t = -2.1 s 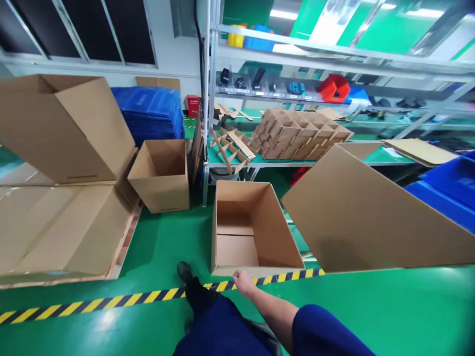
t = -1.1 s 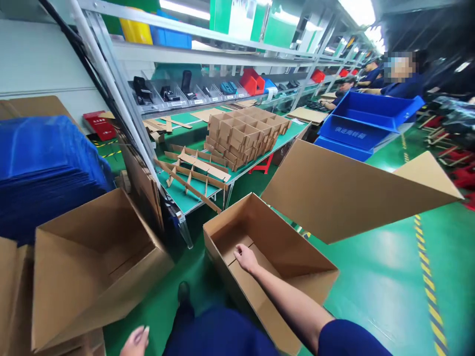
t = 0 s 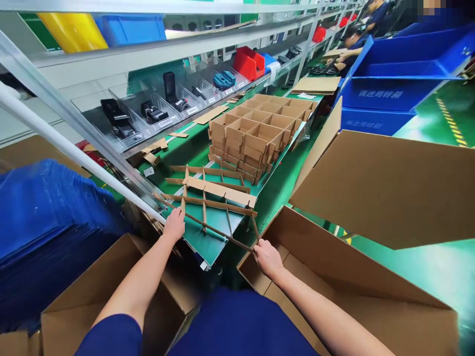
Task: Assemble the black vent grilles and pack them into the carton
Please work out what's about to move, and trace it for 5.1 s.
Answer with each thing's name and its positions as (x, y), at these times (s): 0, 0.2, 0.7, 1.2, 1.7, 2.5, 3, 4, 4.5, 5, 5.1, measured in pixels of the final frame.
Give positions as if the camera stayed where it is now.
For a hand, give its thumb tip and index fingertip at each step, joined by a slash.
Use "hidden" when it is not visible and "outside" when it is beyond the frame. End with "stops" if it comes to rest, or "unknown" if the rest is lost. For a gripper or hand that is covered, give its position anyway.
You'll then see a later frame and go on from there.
left hand: (183, 222)/(185, 212) (184, 217)/(187, 211) (187, 216)/(185, 218) (188, 215)/(184, 217) (187, 215)/(184, 217) (187, 216)/(184, 219) (189, 217)/(187, 220) (176, 214)/(181, 215) (181, 216)/(179, 214) (182, 222)/(180, 219) (183, 222)/(180, 219)
right hand: (255, 249)/(255, 254) (255, 248)/(255, 253) (257, 244)/(256, 246) (259, 232)/(257, 233) (262, 235)/(259, 236) (262, 239)/(260, 242) (263, 238)/(263, 242) stops

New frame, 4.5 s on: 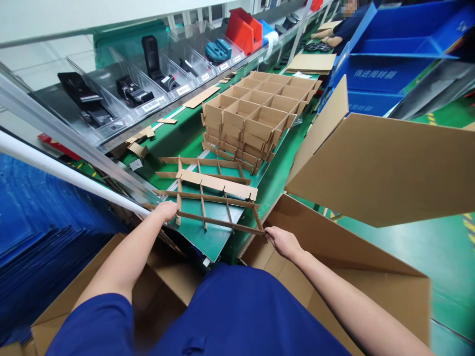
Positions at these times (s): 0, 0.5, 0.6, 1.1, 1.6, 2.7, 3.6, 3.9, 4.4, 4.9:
slotted cardboard strip: (217, 185) (217, 185) (217, 185) hidden hidden (205, 179) (205, 217) (192, 215) (186, 216) (178, 220)
left hand: (179, 216)/(176, 213) (180, 221)/(177, 218) (181, 221)/(178, 218) (183, 218)/(184, 210) (211, 222)/(208, 216) (199, 218)/(186, 209) (207, 215)/(211, 215) (199, 217)/(198, 217) (190, 217)/(188, 215) (183, 221)/(185, 221)
right hand: (268, 234)/(266, 238) (270, 232)/(268, 236) (270, 232)/(268, 236) (268, 231)/(267, 234) (269, 229)/(268, 229) (243, 194)/(242, 185) (231, 238)/(227, 244) (233, 217)/(233, 208) (227, 186)/(231, 176) (213, 194)/(216, 181)

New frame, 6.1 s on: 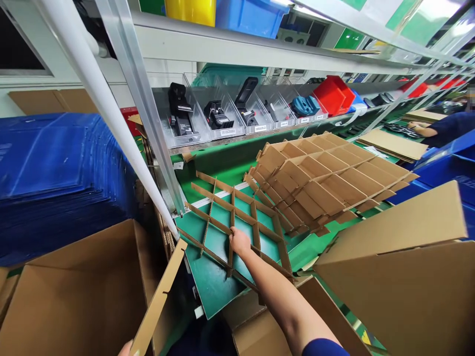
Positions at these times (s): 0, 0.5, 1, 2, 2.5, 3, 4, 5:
cardboard divider grid: (232, 229) (234, 227) (234, 231) (238, 241) (240, 243) (240, 246) (241, 248) (237, 245)
slotted cardboard strip: hidden (166, 300) (176, 277) (191, 245) (193, 245) (192, 240) (188, 243) (189, 236)
right hand: (233, 234)/(230, 232) (237, 233)/(234, 229) (238, 234)/(234, 232) (248, 246)/(244, 246) (253, 248)/(248, 248) (256, 252)/(251, 251) (253, 254)/(249, 252) (248, 256)/(244, 254)

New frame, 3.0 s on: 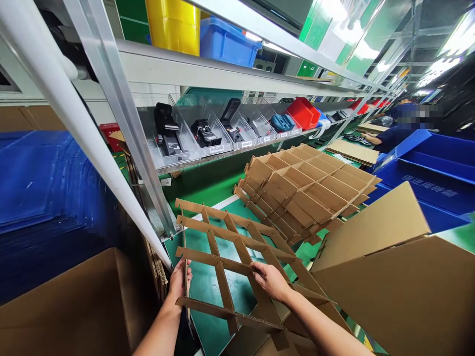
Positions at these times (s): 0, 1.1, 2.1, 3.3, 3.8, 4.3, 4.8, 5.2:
cardboard divider grid: (237, 267) (239, 269) (234, 265) (234, 266) (233, 269) (237, 274) (233, 280) (232, 290)
slotted cardboard strip: (185, 267) (181, 270) (180, 262) (179, 261) (179, 261) (180, 259) (177, 263) (174, 272)
left hand: (188, 261)/(187, 259) (183, 266)/(184, 264) (181, 290)/(181, 286) (193, 296)/(180, 276) (200, 241)/(193, 223) (196, 245)/(188, 228) (185, 247)/(184, 231) (180, 254)/(183, 236)
right hand: (255, 272)/(250, 271) (253, 275)/(247, 273) (247, 277)/(243, 275) (244, 277)/(241, 278) (246, 279)/(242, 278) (247, 277)/(246, 262) (309, 295)/(306, 294) (314, 309)/(304, 300)

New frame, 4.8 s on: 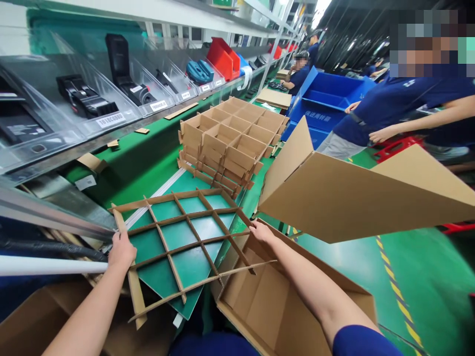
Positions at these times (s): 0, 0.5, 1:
cardboard divider grid: (191, 247) (193, 255) (195, 264)
slotted cardboard strip: (128, 263) (128, 272) (126, 288)
left hand: (132, 244)/(127, 228) (129, 253)/(128, 234) (126, 265)/(130, 250)
right hand: (252, 227)/(250, 227) (255, 234)/(250, 231) (260, 237)/(254, 235)

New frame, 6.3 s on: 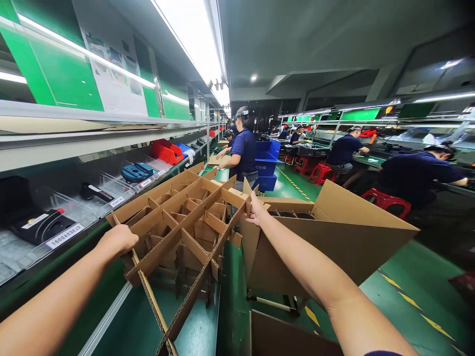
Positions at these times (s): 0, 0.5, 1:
right hand: (252, 193)/(245, 202) (234, 243)/(233, 235) (236, 237)/(235, 244)

